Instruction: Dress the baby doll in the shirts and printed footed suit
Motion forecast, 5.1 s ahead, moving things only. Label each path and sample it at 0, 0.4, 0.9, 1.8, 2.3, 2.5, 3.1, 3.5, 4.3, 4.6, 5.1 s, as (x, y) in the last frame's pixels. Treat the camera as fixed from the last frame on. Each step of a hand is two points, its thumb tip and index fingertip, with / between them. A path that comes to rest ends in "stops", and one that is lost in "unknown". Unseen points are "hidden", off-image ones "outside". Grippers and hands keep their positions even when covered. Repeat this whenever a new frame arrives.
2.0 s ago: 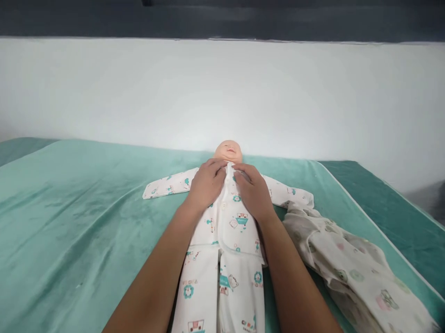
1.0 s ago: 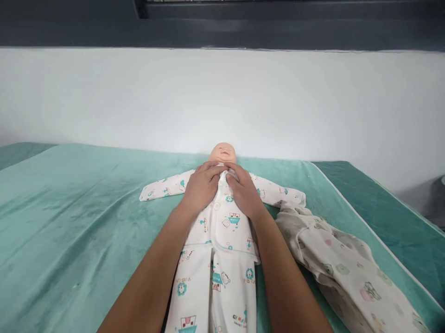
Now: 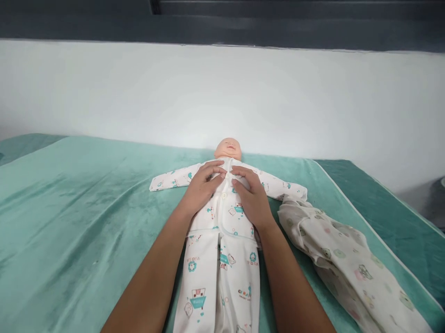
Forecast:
white printed baby shirt: (225, 200) (224, 199) (225, 200) (225, 199) (225, 201) (224, 202) (222, 205) (222, 206) (223, 203) (223, 204) (217, 204)
left hand: (224, 175)/(228, 176) (224, 175)/(226, 179) (224, 178)/(225, 180) (224, 179)/(225, 180) (228, 187)/(226, 193) (225, 198)/(223, 197) (223, 195)/(222, 198) (224, 195)/(222, 198) (226, 190)/(229, 191) (223, 189)/(235, 183) (226, 180)/(214, 186)
right hand: (235, 180)/(232, 174) (235, 179)/(230, 177) (233, 180)/(230, 178) (233, 180)/(229, 182) (238, 174)/(235, 189) (236, 176)/(232, 192) (224, 188)/(226, 204) (224, 189)/(219, 199) (235, 177)/(232, 177) (223, 183)/(232, 176) (243, 176)/(248, 179)

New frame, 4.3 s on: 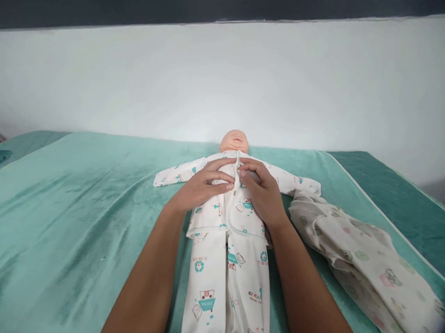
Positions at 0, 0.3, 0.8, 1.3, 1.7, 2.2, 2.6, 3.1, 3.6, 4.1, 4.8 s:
white printed baby shirt: (230, 200) (230, 201) (223, 200) (276, 187) (266, 208) (271, 200) (269, 210) (271, 205) (273, 199) (273, 189) (192, 203)
left hand: (234, 186)/(236, 187) (229, 185)/(243, 178) (232, 175)/(220, 182) (185, 166)/(175, 167) (202, 165)/(210, 159) (194, 167)/(201, 158) (197, 171)/(206, 159) (200, 169)/(206, 161) (197, 172)/(199, 160) (199, 174)/(200, 160) (191, 169)/(197, 159)
right hand: (242, 171)/(239, 172) (230, 178)/(239, 170) (252, 171)/(257, 174) (294, 168)/(302, 173) (257, 172)/(249, 161) (272, 170)/(262, 164) (265, 174)/(257, 155) (263, 176)/(257, 166) (285, 181)/(281, 165) (272, 204)/(270, 206) (201, 164)/(200, 160)

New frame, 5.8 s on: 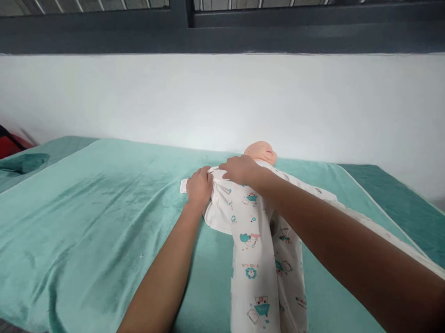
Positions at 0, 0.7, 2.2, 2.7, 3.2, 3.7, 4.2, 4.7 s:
baby doll: (260, 156) (263, 158) (250, 161) (242, 160) (241, 160) (227, 154) (226, 156) (232, 162)
white printed baby shirt: (220, 203) (222, 206) (298, 212) (294, 206) (295, 207) (289, 205) (293, 205) (301, 213)
left hand: (207, 173)/(210, 169) (210, 177)/(215, 169) (286, 192)/(285, 190) (277, 187)/(279, 181) (277, 184)/(281, 181) (266, 171)/(272, 168) (268, 172)/(272, 168) (301, 183)/(298, 179)
right hand: (225, 176)/(224, 173) (223, 175)/(224, 173) (295, 181)/(290, 177) (300, 183)/(293, 178) (301, 182)/(295, 178) (305, 182)/(301, 177) (308, 180)/(310, 172) (318, 185)/(311, 168)

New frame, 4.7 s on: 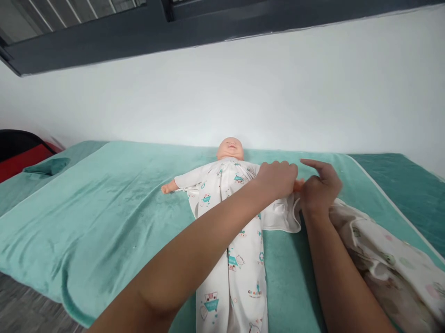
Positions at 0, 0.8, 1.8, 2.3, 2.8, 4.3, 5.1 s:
baby doll: (229, 157) (236, 169) stops
white printed baby pants: (233, 256) (222, 237) (228, 267) (232, 271) (231, 284) outside outside
left hand: (290, 178)/(289, 175) (225, 176)/(222, 174) (207, 213)/(203, 205) (202, 215)/(200, 215) (207, 246)/(196, 251) outside unknown
right hand: (309, 180)/(302, 162) (242, 183)/(246, 173) (251, 221)/(256, 211) (259, 223)/(263, 228) (249, 264)/(268, 274) outside unknown

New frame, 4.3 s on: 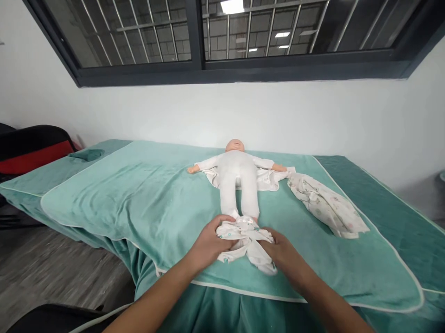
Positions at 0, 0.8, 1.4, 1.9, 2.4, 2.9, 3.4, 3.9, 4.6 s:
baby doll: (237, 170) (237, 170) (237, 170) (237, 170) (237, 170) (232, 158) (190, 147) (180, 145) (184, 148)
white printed baby shirt: (267, 179) (267, 179) (267, 179) (267, 179) (267, 179) (267, 179) (267, 179) (267, 179) (253, 177)
white printed baby pants: (245, 240) (224, 208) (230, 194) (215, 186) (209, 214) stops
left hand: (239, 239)/(237, 221) (226, 212)/(224, 207) (204, 150)/(185, 152) (213, 170)/(213, 166) (216, 180)/(213, 174) (229, 157)/(231, 163) (185, 148)/(189, 157) (172, 150)/(172, 160) (224, 175)/(222, 175)
right hand: (251, 237)/(254, 243) (248, 199)/(262, 198) (259, 170)/(270, 167) (213, 122)/(211, 131) (234, 155)/(241, 142) (235, 143)/(240, 145) (199, 135)/(206, 135) (194, 139)/(197, 140) (236, 162)/(236, 164)

